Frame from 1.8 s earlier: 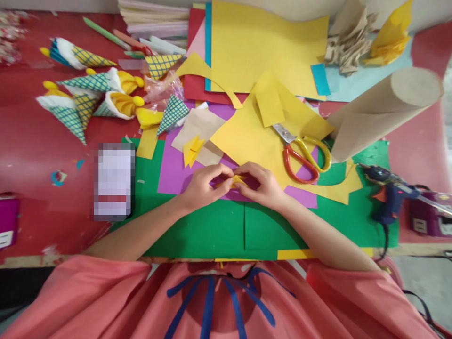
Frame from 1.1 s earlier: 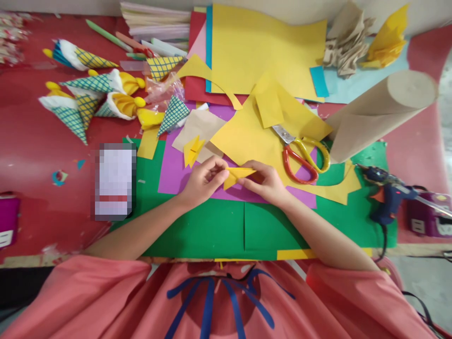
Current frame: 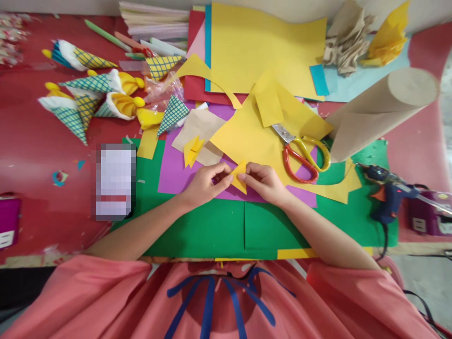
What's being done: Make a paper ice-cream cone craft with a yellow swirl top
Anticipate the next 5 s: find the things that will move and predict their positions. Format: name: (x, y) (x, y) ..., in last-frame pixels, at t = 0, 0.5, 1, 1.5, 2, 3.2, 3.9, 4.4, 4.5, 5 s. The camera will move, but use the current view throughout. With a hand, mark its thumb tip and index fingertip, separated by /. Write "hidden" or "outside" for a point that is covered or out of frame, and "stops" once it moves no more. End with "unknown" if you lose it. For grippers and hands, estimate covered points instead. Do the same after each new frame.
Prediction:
folded yellow paper piece: (239, 178) (239, 174) (244, 178) (235, 178) (237, 176) (231, 173) (210, 166) (192, 160) stops
folded yellow paper piece: (193, 150) (193, 150) (193, 150) (193, 150) (193, 150) (193, 148) (229, 167) (234, 179) (234, 179) (250, 164)
beige paper square: (201, 135) (201, 135) (201, 135) (201, 135) (201, 135) (201, 135) (201, 135) (201, 135) (201, 135) (195, 125)
left hand: (235, 176)/(227, 183) (233, 176)/(235, 175) (233, 179)/(241, 175) (233, 174)/(232, 161) (231, 175)/(230, 173) (189, 157)/(191, 141) (241, 178)/(231, 168) (239, 182)/(234, 176) (240, 183)/(237, 177) (213, 148)/(206, 151)
right hand: (237, 175)/(250, 184) (238, 174)/(244, 180) (246, 170)/(243, 172) (244, 176)/(240, 179) (239, 174)/(240, 177) (239, 171)/(233, 165) (240, 180)/(236, 167) (235, 184)/(231, 171) (237, 182)/(235, 176) (254, 156)/(255, 158)

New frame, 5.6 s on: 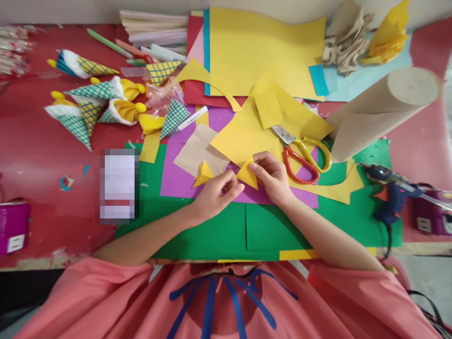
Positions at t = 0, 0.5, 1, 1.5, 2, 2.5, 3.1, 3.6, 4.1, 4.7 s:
folded yellow paper piece: (248, 173) (239, 176) (240, 174) (241, 179) (240, 178) (234, 169) (235, 171) (239, 180) (238, 190) (234, 182)
left hand: (245, 183)/(231, 190) (237, 175)/(231, 179) (235, 175)/(233, 173) (234, 178)/(235, 174) (231, 175)/(232, 176) (226, 174)/(229, 169) (230, 167)/(229, 168) (234, 176)/(231, 179) (235, 185)/(230, 189) (234, 179)/(234, 185)
right hand: (250, 164)/(251, 163) (240, 175)/(243, 172) (240, 174)/(244, 173) (243, 176)/(244, 173) (247, 171)/(244, 175) (238, 174)/(242, 183) (242, 172)/(244, 184) (239, 174)/(240, 180) (236, 184)/(237, 189) (238, 182)/(234, 180)

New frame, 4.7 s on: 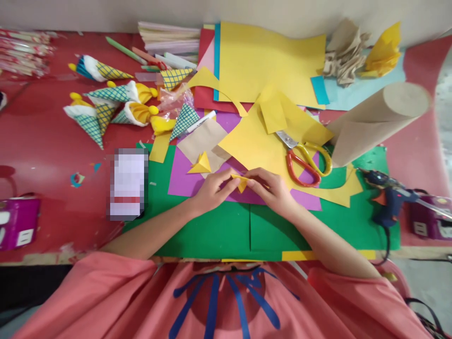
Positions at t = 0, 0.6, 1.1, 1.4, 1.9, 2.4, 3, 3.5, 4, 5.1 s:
folded yellow paper piece: (241, 183) (238, 178) (236, 173) (232, 173) (235, 173) (235, 173) (234, 172) (233, 173) (235, 175) (235, 176)
blue hot glue gun: (393, 194) (425, 186) (445, 182) (313, 161) (281, 164) (280, 163) (280, 165) (279, 166) (287, 168) (285, 168)
left hand: (241, 180)/(240, 186) (238, 177)/(233, 187) (235, 171)/(227, 183) (230, 170)/(221, 180) (233, 170)/(223, 181) (234, 170)/(223, 182) (233, 169)/(223, 181) (233, 168)/(221, 181) (234, 171)/(222, 184) (235, 173)/(223, 185)

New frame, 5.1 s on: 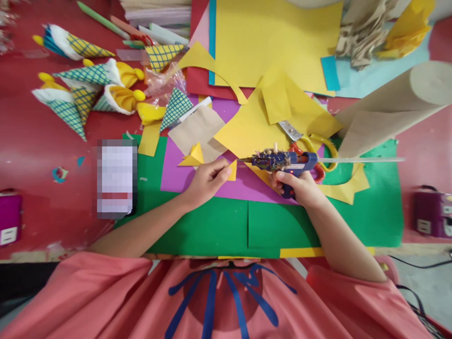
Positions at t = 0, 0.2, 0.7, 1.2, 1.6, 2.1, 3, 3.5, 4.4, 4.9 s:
blue hot glue gun: (288, 164) (288, 164) (287, 164) (286, 166) (285, 167) (284, 169) (285, 169) (286, 167) (289, 163) (347, 170)
right hand: (274, 173)/(276, 183) (273, 172)/(276, 184) (272, 174)/(275, 185) (269, 177)/(277, 187) (269, 179)/(277, 187) (268, 181)/(276, 188) (267, 182)/(276, 189) (269, 178)/(279, 188) (274, 174)/(280, 187) (348, 171)/(344, 173)

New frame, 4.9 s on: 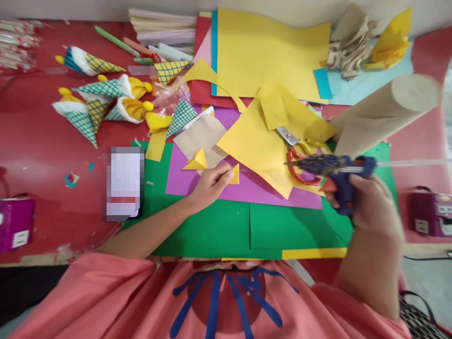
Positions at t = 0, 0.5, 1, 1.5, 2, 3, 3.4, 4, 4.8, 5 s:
folded yellow paper piece: (198, 161) (198, 161) (191, 163) (254, 156) (259, 166) (249, 176) (246, 177) stops
folded yellow paper piece: (234, 175) (231, 176) (214, 173) (220, 171) (229, 172) (234, 174) (237, 178) stops
blue hot glue gun: (340, 171) (379, 186) stops
left hand: (233, 171)/(221, 184) (227, 172)/(216, 185) (210, 168)/(206, 181) (216, 167)/(211, 182) (227, 169)/(218, 183) (233, 172)/(222, 184) (236, 174)/(226, 187) stops
right hand: (342, 172)/(339, 174) (402, 180)/(397, 175) (199, 163)/(188, 154) (252, 143)/(258, 153) (261, 162)/(262, 159) (249, 175)/(253, 175) (247, 177)/(244, 173) stops

